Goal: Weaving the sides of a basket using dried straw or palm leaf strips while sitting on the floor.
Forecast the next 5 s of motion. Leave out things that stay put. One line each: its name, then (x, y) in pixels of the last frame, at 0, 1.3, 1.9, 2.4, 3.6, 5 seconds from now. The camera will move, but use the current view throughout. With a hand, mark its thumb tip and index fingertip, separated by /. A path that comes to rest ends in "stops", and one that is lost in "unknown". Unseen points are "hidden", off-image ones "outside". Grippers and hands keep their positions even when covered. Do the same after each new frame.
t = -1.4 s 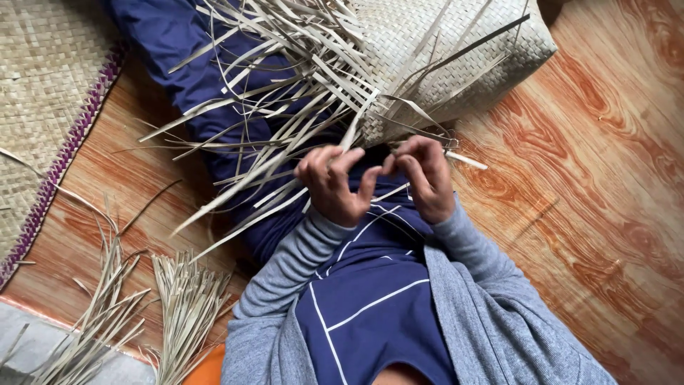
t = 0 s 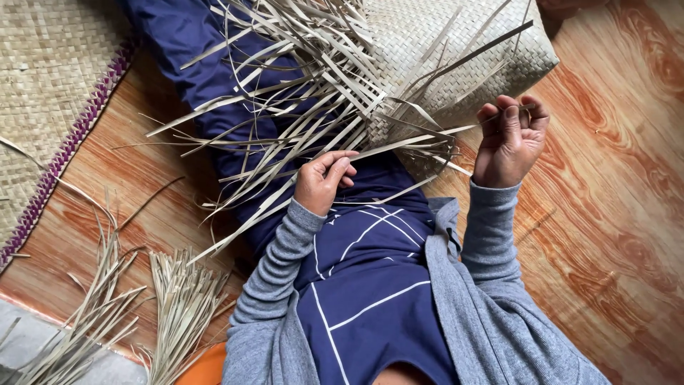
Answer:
left hand: (346, 161)/(354, 155) (371, 130)/(368, 128) (377, 134)/(376, 134) (376, 135)/(374, 133) stops
right hand: (516, 109)/(530, 102) (381, 138)/(379, 133) (387, 143)/(394, 133) (383, 142)/(391, 139) (387, 141)/(390, 137) (385, 145)/(393, 146)

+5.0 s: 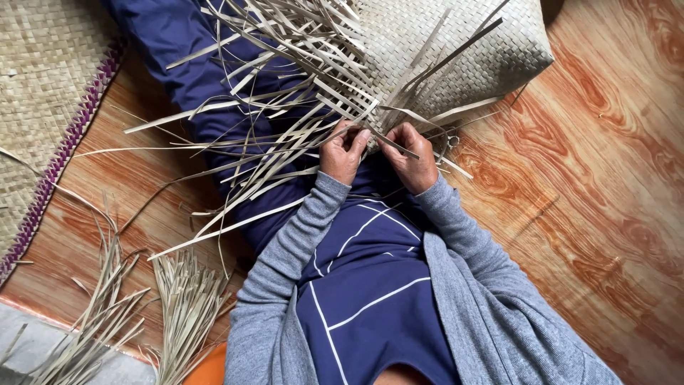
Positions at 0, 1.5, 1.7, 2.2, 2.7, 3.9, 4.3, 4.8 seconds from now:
right hand: (380, 143)/(388, 143) (376, 138)/(383, 141) (378, 138)/(384, 139) (380, 136)/(382, 136) (377, 138)/(381, 141) (381, 141)/(385, 142) (373, 132)/(372, 132) (381, 142)/(382, 147)

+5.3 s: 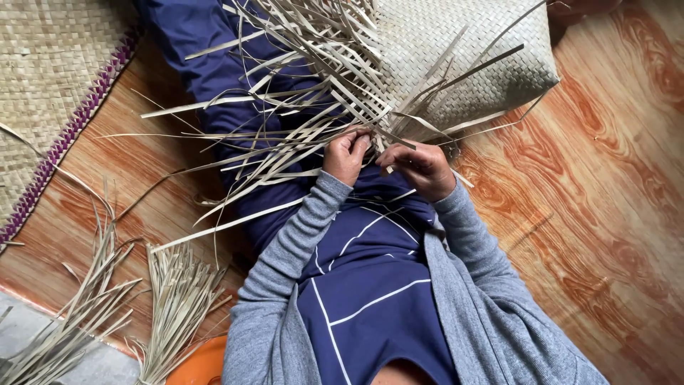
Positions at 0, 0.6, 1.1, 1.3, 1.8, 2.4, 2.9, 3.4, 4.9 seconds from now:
left hand: (368, 138)/(372, 135) (381, 129)/(375, 136) (370, 137)/(372, 138) (371, 140)/(370, 138) stops
right hand: (388, 163)/(384, 167) (388, 154)/(384, 154) (388, 140)/(389, 139) (386, 140)/(390, 140) (388, 136)/(392, 137) (386, 134)/(391, 137) (388, 135)/(387, 133) (377, 134)/(385, 127) (353, 104)/(359, 107)

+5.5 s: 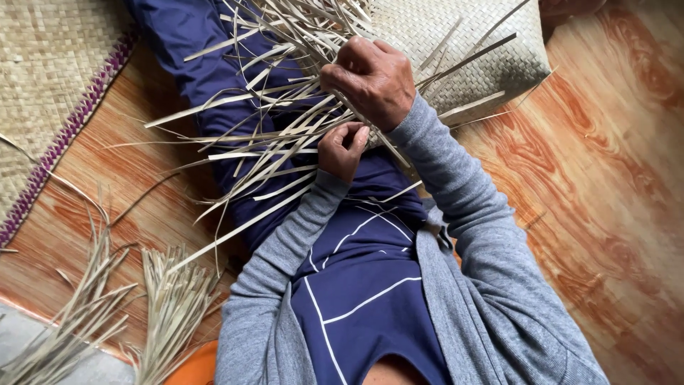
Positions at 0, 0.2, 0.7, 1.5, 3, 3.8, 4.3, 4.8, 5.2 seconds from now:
partly woven straw basket: (432, 56) (424, 52) (417, 41) (421, 49) (408, 48) (409, 47) (413, 45) (415, 48) (405, 50)
left hand: (365, 132)/(363, 129) (363, 125)/(363, 123) (370, 115)/(368, 109) (372, 110)/(371, 103) (371, 113)/(369, 109) (374, 111)/(371, 109) (374, 112)/(372, 108) (372, 114)/(373, 113) (353, 124)/(356, 112)
right hand: (325, 68)/(330, 76) (307, 57)/(317, 63) (320, 73)/(324, 77) (360, 77)/(352, 66) (298, 42)/(301, 43) (293, 42)/(300, 45) (306, 36)/(304, 32) (379, 90)/(360, 87) (372, 119)/(366, 120)

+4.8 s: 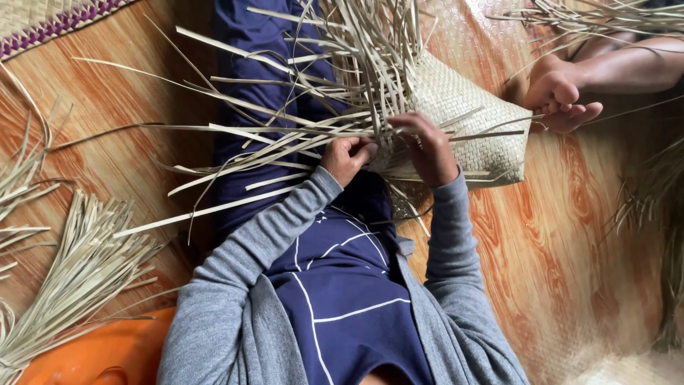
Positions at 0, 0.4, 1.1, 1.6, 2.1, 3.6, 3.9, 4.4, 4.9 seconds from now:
right hand: (399, 131)/(388, 121) (386, 152)/(381, 151) (385, 170)/(378, 158) (388, 134)/(376, 137) (394, 160)/(394, 159) (403, 150)/(402, 140) (387, 148)/(384, 143) (394, 159)/(386, 155) (392, 146)/(395, 143)

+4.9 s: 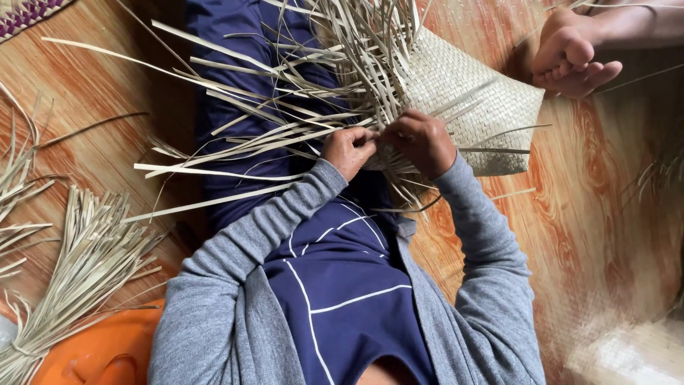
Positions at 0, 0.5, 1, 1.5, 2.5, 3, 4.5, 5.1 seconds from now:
left hand: (376, 145)/(378, 139) (384, 149)/(382, 152) (385, 152)/(379, 152) (389, 137)/(385, 136) (387, 142)/(388, 139) (390, 137)/(381, 149) (375, 150)/(373, 145) (372, 149)/(371, 143)
right hand: (387, 133)/(389, 130) (390, 165)/(386, 159) (390, 123)/(393, 117) (406, 128)/(408, 126) (392, 161)/(395, 156) (402, 157)/(401, 155) (396, 97)/(397, 85) (387, 142)/(391, 140)

